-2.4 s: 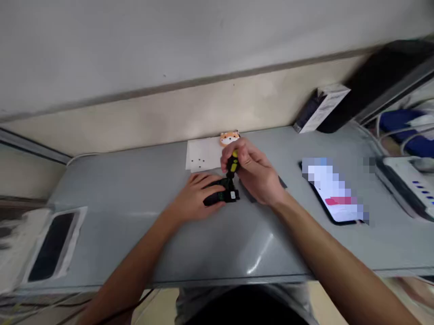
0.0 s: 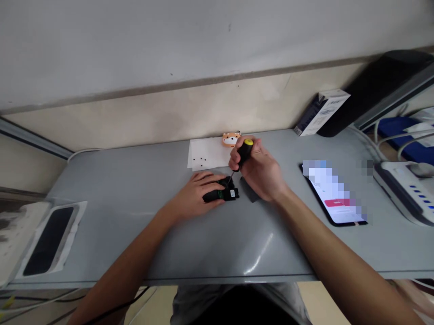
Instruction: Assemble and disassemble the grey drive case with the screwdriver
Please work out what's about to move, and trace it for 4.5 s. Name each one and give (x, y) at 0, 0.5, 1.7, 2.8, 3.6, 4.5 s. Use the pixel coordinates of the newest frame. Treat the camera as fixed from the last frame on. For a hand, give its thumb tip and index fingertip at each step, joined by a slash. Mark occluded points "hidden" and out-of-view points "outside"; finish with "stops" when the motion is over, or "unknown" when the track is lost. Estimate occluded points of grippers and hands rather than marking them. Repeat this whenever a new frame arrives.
black and yellow screwdriver: (241, 159) (244, 157) (247, 160) (245, 164) stops
right hand: (251, 133)/(242, 148) (258, 132)/(246, 146) (265, 128)/(247, 157) (257, 136)/(245, 162) (260, 132)/(245, 164) (258, 138)/(246, 168)

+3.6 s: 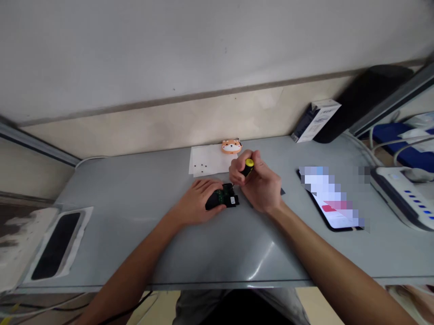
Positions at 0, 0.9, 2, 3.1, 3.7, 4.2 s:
black and yellow screwdriver: (245, 171) (245, 173) (244, 173) (261, 164) (267, 160) (216, 171)
left hand: (225, 205)/(225, 190) (225, 206)/(223, 198) (224, 206)/(222, 198) (217, 187)/(219, 189) (212, 167)/(215, 170) (206, 188)/(207, 193)
right hand: (256, 142)/(243, 171) (254, 147)/(243, 175) (252, 148)/(244, 174) (279, 131)/(276, 156) (290, 120)/(280, 151) (216, 145)/(216, 168)

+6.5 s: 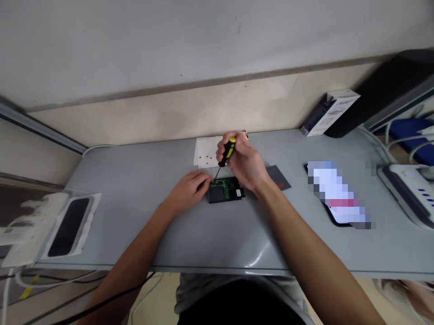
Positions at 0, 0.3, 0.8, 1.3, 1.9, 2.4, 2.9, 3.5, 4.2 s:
right hand: (234, 126)/(229, 143) (228, 134)/(232, 144) (227, 135)/(228, 144) (230, 132)/(229, 144) (245, 122)/(230, 152) (248, 121)/(227, 153) (246, 122)/(229, 153) (245, 121)/(228, 154) (239, 125)/(229, 157)

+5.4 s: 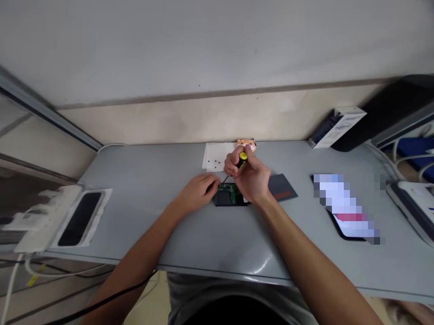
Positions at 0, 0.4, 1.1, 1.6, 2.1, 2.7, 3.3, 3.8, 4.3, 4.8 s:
black and yellow screwdriver: (237, 166) (239, 163) (245, 160) (295, 147) (320, 139) (279, 171) (267, 169) (264, 167) (266, 164) (270, 165)
green circuit board: (233, 193) (233, 193) (233, 193) (233, 193) (233, 193) (233, 181) (241, 206) stops
grey drive case tray: (231, 196) (231, 196) (231, 196) (231, 196) (231, 196) (228, 182) (222, 182) stops
grey drive case lid with red lettering: (280, 188) (280, 188) (280, 188) (280, 188) (280, 188) (269, 188) (256, 178) (255, 179) (256, 178) (261, 180)
left hand: (216, 183)/(219, 188) (216, 182)/(219, 188) (220, 182)/(219, 186) (229, 154)/(229, 157) (237, 166)/(238, 160) (235, 191)/(242, 168) (248, 221)/(244, 189) (213, 175)/(198, 186) (207, 167)/(193, 178) (206, 174)/(197, 184)
right hand: (253, 131)/(239, 163) (256, 131)/(240, 162) (264, 125)/(251, 156) (325, 117)/(309, 138) (380, 103)/(328, 132) (263, 185)/(256, 168) (253, 175)/(252, 167) (252, 170)/(252, 168) (253, 168)/(254, 166) (257, 168)/(257, 164)

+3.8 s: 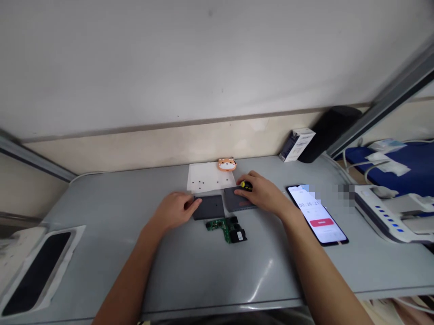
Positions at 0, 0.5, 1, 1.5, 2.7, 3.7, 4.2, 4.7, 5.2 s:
black and yellow screwdriver: (248, 186) (248, 183) (252, 184) (262, 238) (234, 205) (289, 187) (254, 173) stops
green circuit board: (229, 228) (229, 228) (229, 228) (229, 229) (212, 206) (216, 210) (219, 212) stops
grey drive case tray: (209, 207) (209, 207) (209, 207) (209, 207) (209, 208) (212, 213) (215, 213) stops
left hand: (200, 200)/(185, 213) (194, 191)/(180, 204) (193, 199)/(185, 210) (190, 208)/(196, 193) (192, 202)/(197, 200) (213, 213)/(215, 198) (218, 222)/(223, 200) (218, 222)/(224, 203) (220, 222)/(223, 206)
right hand: (237, 190)/(237, 187) (238, 188)/(238, 186) (241, 187)/(240, 184) (240, 244)/(233, 232) (217, 217)/(215, 210) (317, 164)/(278, 174) (260, 159)/(253, 171) (264, 157)/(255, 171) (270, 157)/(262, 170)

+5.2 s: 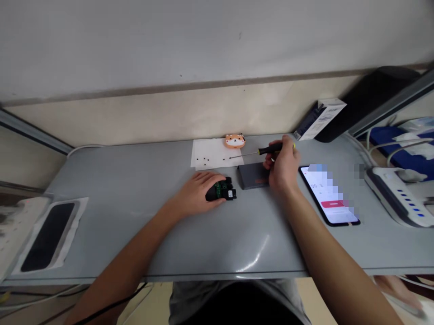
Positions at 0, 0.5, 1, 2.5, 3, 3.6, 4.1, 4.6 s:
black and yellow screwdriver: (267, 150) (261, 160) (260, 160) (250, 170) (233, 165) (241, 161) (241, 164) (245, 165)
tiny black screw: (230, 158) (222, 179) (222, 181) hidden hidden hidden hidden hidden
left hand: (223, 198)/(227, 183) (218, 181)/(218, 177) (222, 184)/(219, 187) (222, 196)/(226, 180) (223, 197)/(224, 189) stops
right hand: (285, 130)/(273, 146) (277, 132)/(264, 153) (271, 134)/(260, 157) (244, 156)/(249, 173) (220, 156)/(219, 166) (242, 148)/(241, 155) (241, 149)/(244, 159) (247, 148)/(249, 158)

